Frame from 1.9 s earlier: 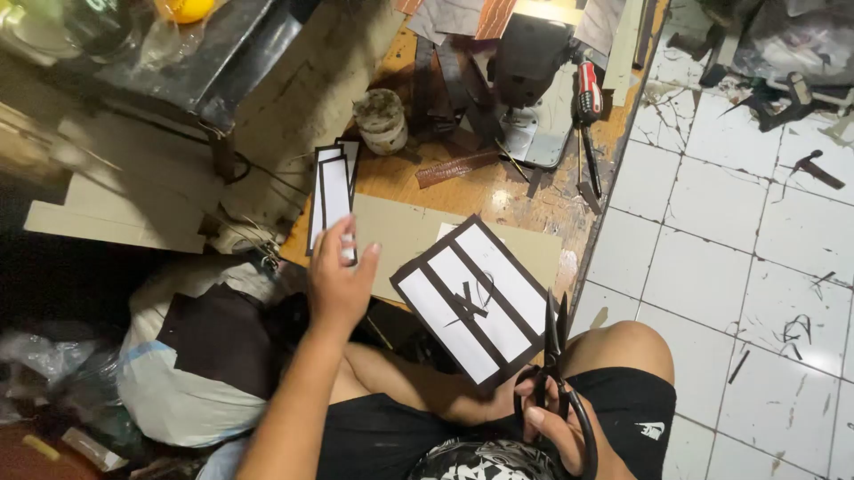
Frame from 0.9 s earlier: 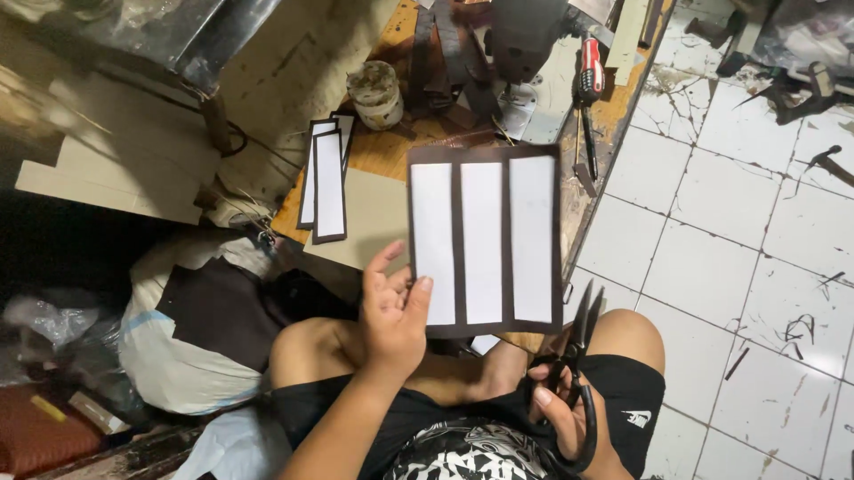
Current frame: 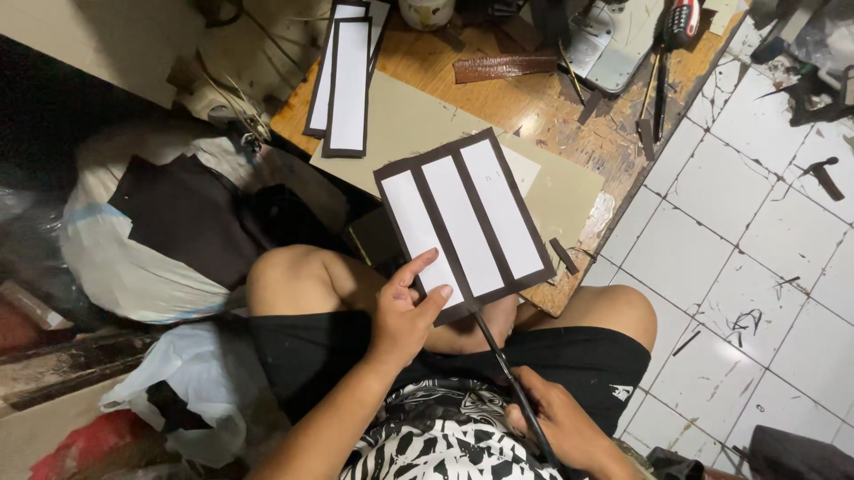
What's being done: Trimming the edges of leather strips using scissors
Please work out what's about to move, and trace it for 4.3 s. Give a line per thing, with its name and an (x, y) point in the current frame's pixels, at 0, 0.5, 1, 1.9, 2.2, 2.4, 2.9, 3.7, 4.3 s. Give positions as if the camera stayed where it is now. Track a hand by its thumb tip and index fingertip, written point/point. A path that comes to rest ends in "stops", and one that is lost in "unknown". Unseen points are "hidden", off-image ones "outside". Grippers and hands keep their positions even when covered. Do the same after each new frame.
black scissors: (502, 360) (499, 358) (494, 352) (493, 352) (487, 340) (487, 342) (480, 340) stops
dark leather sheet with white panels: (463, 224) (461, 224) (462, 224) (462, 227) (462, 233) (462, 234) (462, 246) (463, 259) (463, 260)
left hand: (444, 287)/(433, 253) (450, 292)/(441, 259) (451, 295)/(440, 260) (450, 301)/(430, 257) (451, 307)/(433, 260) (452, 307)/(433, 261) (441, 296)/(426, 253) (434, 292)/(421, 252) (425, 281)/(421, 251)
right hand: (504, 403)/(502, 390) (496, 389)/(490, 377) (496, 386)/(484, 372) (490, 385)/(488, 379) (485, 375)/(480, 363) (483, 375)/(482, 373) (475, 368)/(480, 368) (470, 362)/(492, 374) (471, 362)/(489, 377)

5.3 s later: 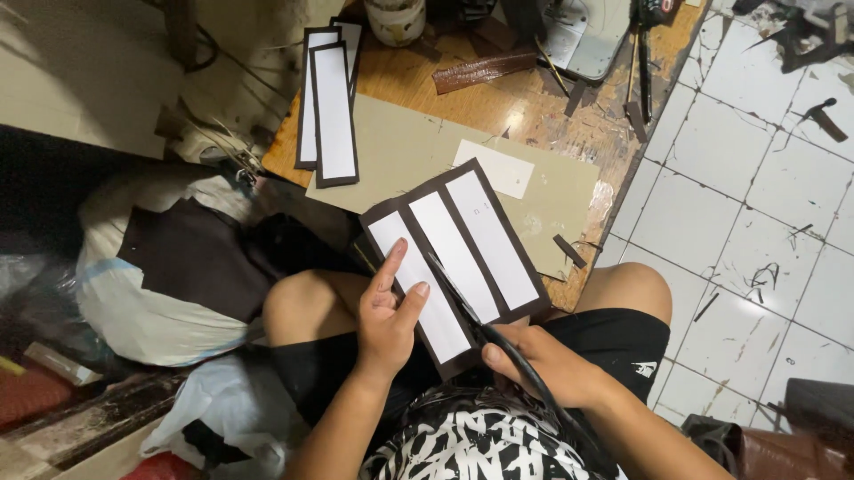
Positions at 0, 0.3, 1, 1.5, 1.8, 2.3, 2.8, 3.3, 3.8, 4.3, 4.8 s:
black scissors: (482, 329) (474, 334) (459, 318) (456, 313) (457, 312) (451, 297) (449, 282) (459, 242) (516, 187) (532, 208) (568, 257)
dark leather sheet with white panels: (455, 263) (444, 261) (440, 259) (438, 260) (440, 261) (440, 262) (445, 257) (475, 230) (481, 198) stops
leather strip with one white panel: hidden hidden hidden hidden hidden hidden hidden hidden (442, 214) (386, 278) (406, 256)
left hand: (422, 285)/(401, 245) (413, 278)/(390, 237) (414, 282)/(390, 240) (417, 286)/(394, 241) (417, 287)/(394, 241) (422, 287)/(400, 241) (428, 286)/(400, 236) (440, 253)/(419, 202) (439, 208)/(419, 165) (401, 275)/(386, 250) (402, 254)/(398, 229)
right hand: (481, 349)/(510, 367) (481, 360)/(492, 378) (454, 335)/(466, 351) (449, 334)/(466, 343) (449, 335)/(469, 343) (442, 318)/(466, 329) (435, 294)/(443, 311) (445, 243)/(454, 277) (527, 175)/(472, 205) (511, 218)/(496, 235) (534, 287)/(530, 278)

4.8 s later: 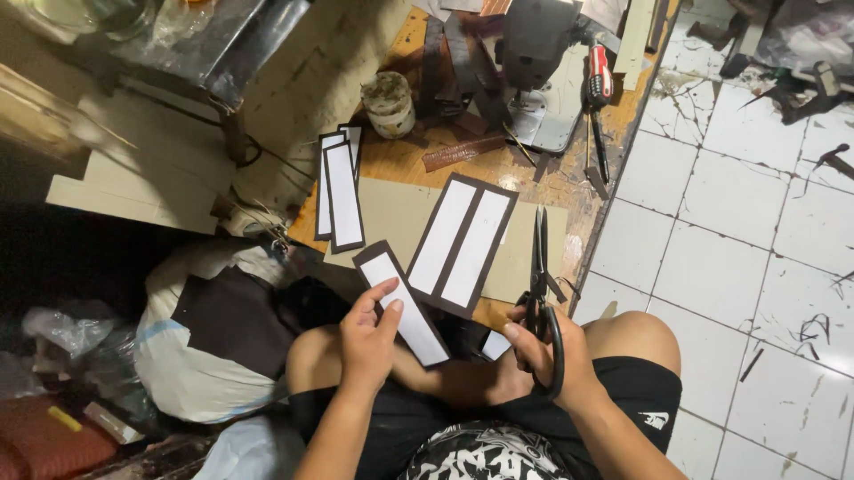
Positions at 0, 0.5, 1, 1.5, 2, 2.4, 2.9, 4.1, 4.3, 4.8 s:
black scissors: (539, 300) (479, 362) (470, 386) (474, 386) (477, 384) (475, 386) (476, 384) (506, 338) (515, 330) (474, 353)
leather strip with one white panel: (402, 304) (400, 337) (367, 373) (369, 373) (374, 370) (376, 374) (378, 376) (404, 325) (406, 323) (357, 305)
left hand: (397, 302)/(395, 281) (403, 318)/(405, 300) (388, 369)/(419, 344) (389, 368)/(419, 343) (391, 368)/(420, 344) (396, 372)/(424, 346) (396, 372)/(423, 349) (382, 311)/(372, 298) (436, 351)/(422, 396) (410, 300)/(402, 280)
right hand: (509, 327)/(509, 320) (463, 399)/(458, 370) (476, 440)/(455, 382) (478, 433)/(465, 388) (481, 439)/(472, 397) (484, 436)/(464, 387) (482, 431)/(468, 390) (467, 389)/(471, 358) (474, 376)/(477, 345) (472, 401)/(450, 340)

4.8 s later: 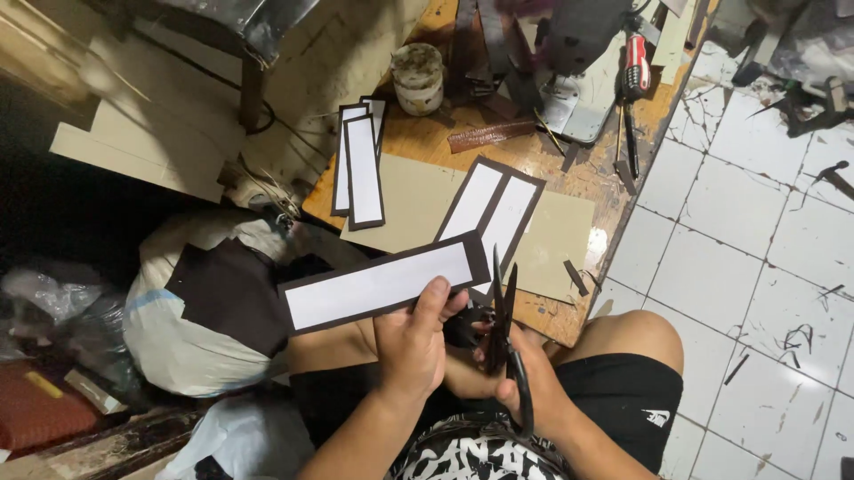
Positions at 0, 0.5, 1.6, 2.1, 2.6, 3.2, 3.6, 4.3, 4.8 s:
black scissors: (503, 340) (505, 337) (508, 339) (508, 340) (536, 320) (614, 291) (597, 273) (492, 363) (494, 360)
leather strip with one white panel: (383, 284) (396, 291) (399, 297) (399, 303) (414, 311) (479, 311) (481, 319) (399, 229) (405, 233)
left hand: (439, 282)/(430, 261) (454, 290)/(452, 272) (456, 296)/(454, 278) (457, 300)/(455, 281) (466, 314)/(468, 299) (421, 318)/(416, 287) (475, 382)/(487, 351) (441, 299)/(417, 253) (444, 302)/(423, 255)
right hand: (506, 388)/(474, 326) (505, 387)/(477, 327) (508, 388)/(480, 337) (508, 383)/(488, 346) (512, 369)/(499, 330) (551, 314)/(569, 293) (560, 293)/(553, 274) (490, 416)/(467, 350) (499, 412)/(479, 357)

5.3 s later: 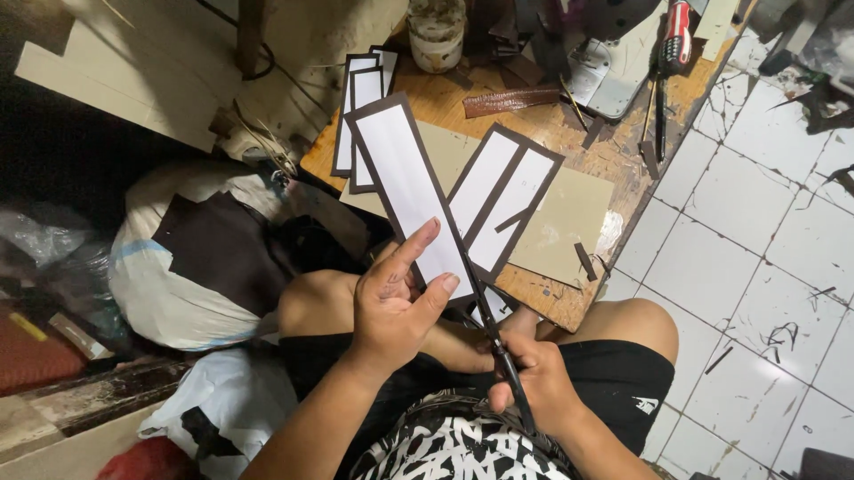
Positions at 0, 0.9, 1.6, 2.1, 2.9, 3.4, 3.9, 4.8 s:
leather strip with one white panel: (411, 200) (416, 211) (434, 223) (440, 221) (453, 264) (453, 268) (449, 282) (469, 305)
left hand: (451, 278)/(429, 226) (452, 288)/(434, 237) (467, 297)/(450, 247) (471, 297)/(454, 246) (469, 305)/(456, 247) (469, 308)/(458, 252) (459, 292)/(451, 246) (474, 315)/(466, 264)
right hand: (501, 398)/(481, 346) (494, 397)/(473, 331) (501, 394)/(481, 349) (506, 395)/(487, 352) (505, 393)/(484, 349) (503, 389)/(499, 365) (482, 372)/(484, 356) (493, 356)/(492, 356)

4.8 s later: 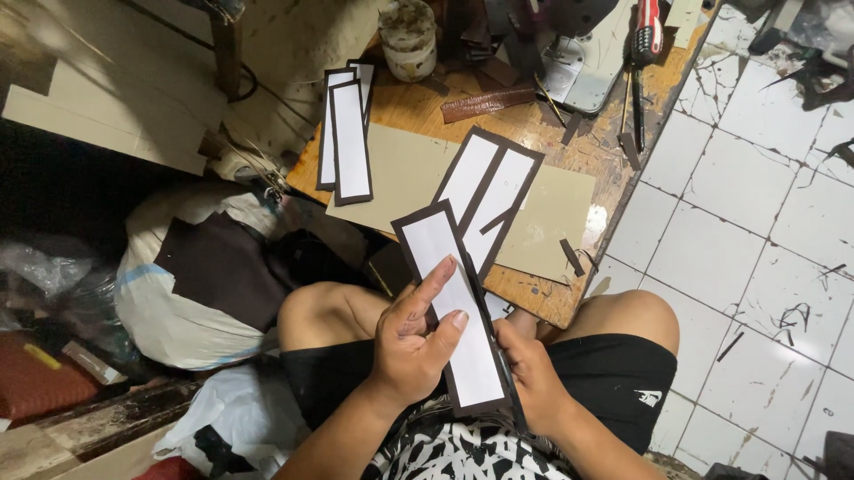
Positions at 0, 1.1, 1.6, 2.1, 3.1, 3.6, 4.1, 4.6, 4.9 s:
black scissors: (498, 349) (500, 345) (502, 345) (504, 347) (490, 360) (493, 361) (491, 356) (509, 345) (520, 348)
leather strip with one white panel: (452, 307) (467, 334) (466, 337) (475, 353) (385, 338) (384, 339) (386, 337) (356, 258) (355, 158)
left hand: (458, 316)/(446, 266) (466, 323)/(455, 272) (466, 324)/(456, 274) (475, 340)/(467, 288) (410, 337)/(439, 308) (403, 339)/(440, 312) (405, 339)/(439, 310) (372, 232)/(347, 168) (347, 120)/(292, 84)
right hand: (483, 356)/(483, 356) (481, 355)/(494, 363) (483, 357)/(502, 371) (484, 348)/(482, 352) (491, 400)/(467, 348) (496, 396)/(498, 378) (494, 397)/(483, 372) (512, 377)/(493, 363) (526, 380)/(508, 370)

